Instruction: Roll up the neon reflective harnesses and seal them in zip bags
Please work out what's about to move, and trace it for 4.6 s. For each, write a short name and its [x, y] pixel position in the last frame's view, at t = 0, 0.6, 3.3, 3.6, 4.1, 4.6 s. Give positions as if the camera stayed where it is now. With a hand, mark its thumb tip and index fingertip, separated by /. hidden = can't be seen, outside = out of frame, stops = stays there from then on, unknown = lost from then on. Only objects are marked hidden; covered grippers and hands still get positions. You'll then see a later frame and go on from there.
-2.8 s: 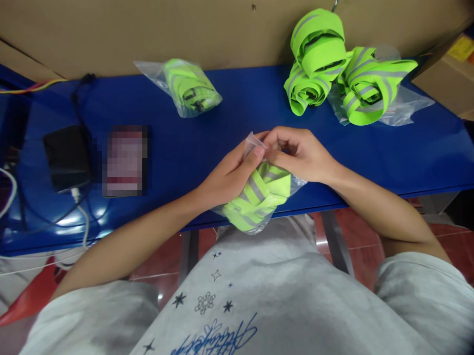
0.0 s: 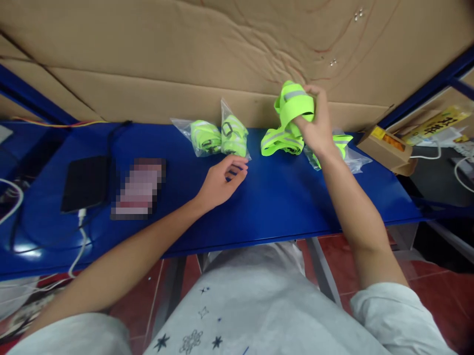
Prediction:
neon reflective harness: [295, 106] [251, 168] [275, 184] [291, 182] [303, 180] [282, 186]
left hand: [248, 171]/[248, 163] [257, 176]/[254, 172] [209, 93]/[214, 91] [270, 195]/[263, 194] [282, 211]/[289, 205] [261, 206]/[258, 201]
right hand: [287, 113]/[297, 89] [260, 169]/[263, 143] [323, 216]/[310, 207] [315, 172]/[309, 172] [334, 167]/[318, 170] [326, 174]/[320, 184]

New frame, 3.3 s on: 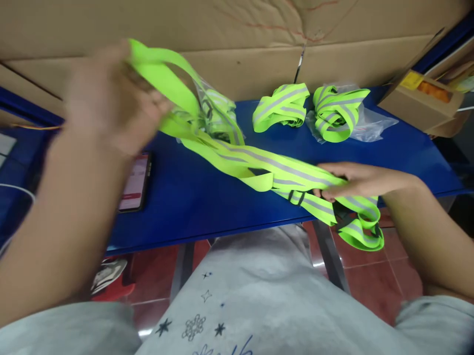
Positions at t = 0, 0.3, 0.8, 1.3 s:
neon reflective harness: [259, 166] [282, 162] [294, 159] [271, 167]
left hand: [149, 49]/[170, 50] [259, 179]/[253, 178] [274, 197]/[283, 189] [250, 192]/[248, 186]
right hand: [324, 199]/[309, 189] [312, 145]/[306, 146] [335, 137]/[316, 142] [327, 147]/[322, 161]

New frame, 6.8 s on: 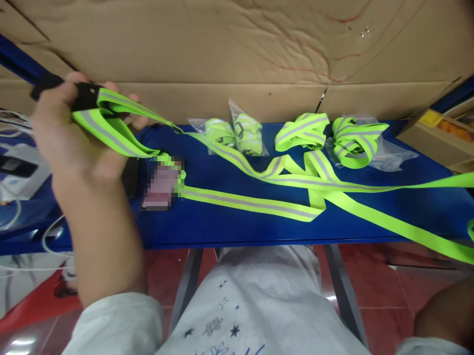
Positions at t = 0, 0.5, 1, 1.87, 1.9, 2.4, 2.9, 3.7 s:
neon reflective harness: [285, 184] [290, 177] [313, 181] [323, 170] [325, 170] [274, 173] stops
left hand: [78, 80]/[86, 77] [105, 108]/[100, 90] [218, 144]/[207, 105] [284, 157]/[286, 118] [285, 161]/[286, 118] [278, 167]/[263, 127] [276, 163]/[253, 120] [284, 174]/[275, 161]

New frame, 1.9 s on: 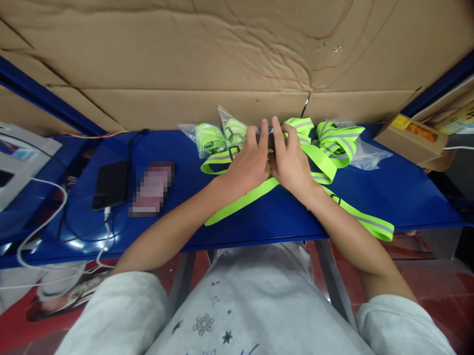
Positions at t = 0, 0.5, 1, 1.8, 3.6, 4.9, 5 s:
neon reflective harness: [310, 170] [262, 173] [262, 173] [261, 173] [268, 181] [256, 197] [255, 196]
left hand: [273, 163]/[273, 123] [265, 167]/[250, 131] [262, 164]/[241, 125] [271, 174]/[263, 163] [277, 204]/[275, 173] [254, 173]/[257, 166] [260, 179]/[259, 165]
right hand: [274, 154]/[273, 119] [266, 172]/[262, 138] [266, 157]/[260, 161] [259, 171]/[257, 162] unknown

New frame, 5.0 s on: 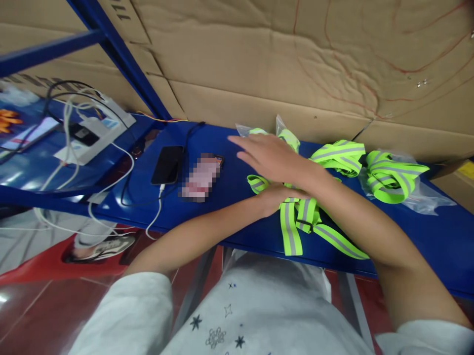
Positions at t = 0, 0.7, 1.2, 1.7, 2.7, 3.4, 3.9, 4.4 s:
neon reflective harness: [301, 210] [305, 199] [305, 198] [304, 194] [324, 209] [315, 211] [346, 197] [350, 186]
left hand: [314, 196]/[307, 180] [316, 209]/[306, 163] [317, 207]/[307, 161] [315, 207]/[313, 165] [325, 245]/[325, 234] [332, 240]/[330, 227] [334, 256]/[331, 249] [327, 220]/[322, 204]
right hand: [243, 156]/[230, 140] [300, 201]/[300, 172] [299, 209]/[300, 170] [301, 202]/[302, 169] [333, 183]/[319, 178] [309, 206]/[306, 184] [352, 173]/[346, 181] [363, 164]/[358, 168]

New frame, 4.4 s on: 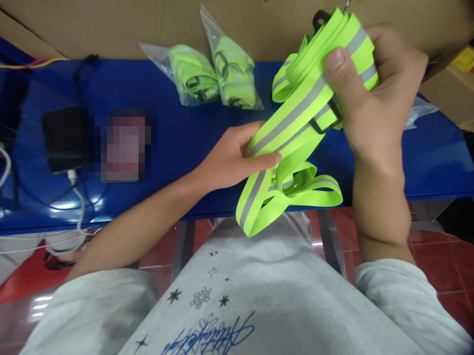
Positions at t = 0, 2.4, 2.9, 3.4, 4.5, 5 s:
neon reflective harness: [315, 104] [298, 120] [312, 99] [278, 129] [281, 131] [271, 142]
left hand: [287, 163]/[284, 144] [280, 219]/[313, 195] [280, 137]/[287, 125] [294, 169]/[286, 173] [287, 178]/[289, 152] [281, 164]/[268, 100]

